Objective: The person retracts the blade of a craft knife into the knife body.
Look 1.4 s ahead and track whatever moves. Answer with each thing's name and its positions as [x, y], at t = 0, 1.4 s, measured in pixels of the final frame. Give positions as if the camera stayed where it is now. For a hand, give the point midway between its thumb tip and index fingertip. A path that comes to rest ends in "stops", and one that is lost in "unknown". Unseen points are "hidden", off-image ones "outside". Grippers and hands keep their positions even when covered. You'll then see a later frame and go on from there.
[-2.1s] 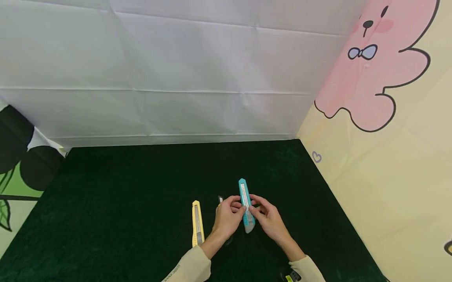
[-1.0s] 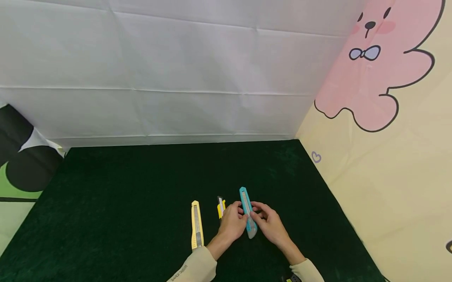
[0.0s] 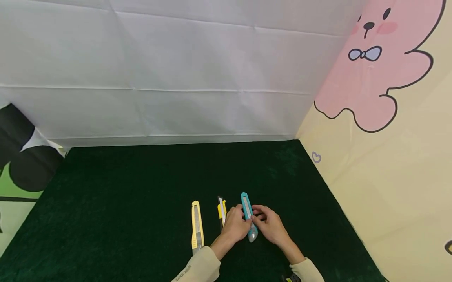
left hand: [242, 212] [230, 205]
right hand: [246, 211] [258, 202]

